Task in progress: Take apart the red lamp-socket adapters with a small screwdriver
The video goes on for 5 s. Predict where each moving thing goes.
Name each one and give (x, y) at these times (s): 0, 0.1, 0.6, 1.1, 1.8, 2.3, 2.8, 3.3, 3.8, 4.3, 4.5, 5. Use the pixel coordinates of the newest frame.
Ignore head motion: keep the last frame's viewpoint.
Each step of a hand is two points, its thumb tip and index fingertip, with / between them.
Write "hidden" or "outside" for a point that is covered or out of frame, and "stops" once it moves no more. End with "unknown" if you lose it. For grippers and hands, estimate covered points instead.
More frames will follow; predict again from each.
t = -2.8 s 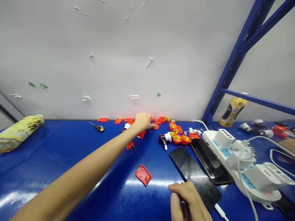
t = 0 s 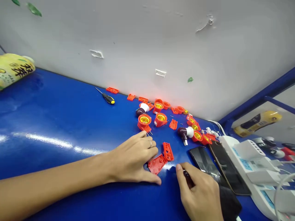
red plastic cover plate: (157, 164) (156, 164) (151, 150) (151, 151) (155, 154) (154, 151) stops
red adapter housing with holes: (168, 152) (168, 152) (170, 167) (170, 166) (170, 166) (173, 164) (179, 164) (180, 173) (176, 175) (173, 177) (170, 171) (168, 171)
small dark-handled screwdriver: (188, 178) (186, 177) (187, 189) (227, 174) (210, 159) (200, 150) (210, 207) (212, 216) (201, 213) (192, 210) (191, 210) (183, 203)
left hand: (160, 186)/(148, 164) (160, 187)/(145, 165) (153, 158)/(155, 144) (153, 155)/(153, 147) (152, 156)/(158, 148) (176, 178)/(170, 171) (180, 162)/(177, 183) (192, 209)/(183, 191) (167, 177)/(167, 187) (162, 177)/(168, 185) (163, 176)/(165, 187) (161, 173)/(162, 183)
right hand: (179, 165)/(178, 173) (178, 167)/(174, 158) (178, 177)/(171, 172) (205, 157)/(196, 151) (169, 116)/(171, 111) (191, 142)/(187, 144) (189, 184)/(183, 186) (189, 194)/(185, 195) unknown

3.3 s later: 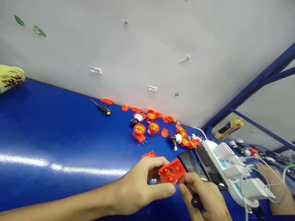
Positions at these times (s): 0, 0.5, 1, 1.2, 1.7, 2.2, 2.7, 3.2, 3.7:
red adapter housing with holes: (172, 172) (169, 175) (167, 177) (164, 173) (162, 174) (162, 173) (165, 178) (166, 188) (155, 179)
small dark-handled screwdriver: (196, 201) (189, 200) (182, 200) (181, 200) (176, 198) (174, 197) (178, 192) (180, 195) (166, 181)
left hand: (181, 193)/(175, 185) (162, 177)/(162, 187) (158, 179)/(163, 185) (159, 177)/(160, 187) (156, 176)/(158, 185) (157, 177)/(155, 188) (157, 190)/(160, 194) (169, 177)/(160, 194) (149, 166)/(147, 175)

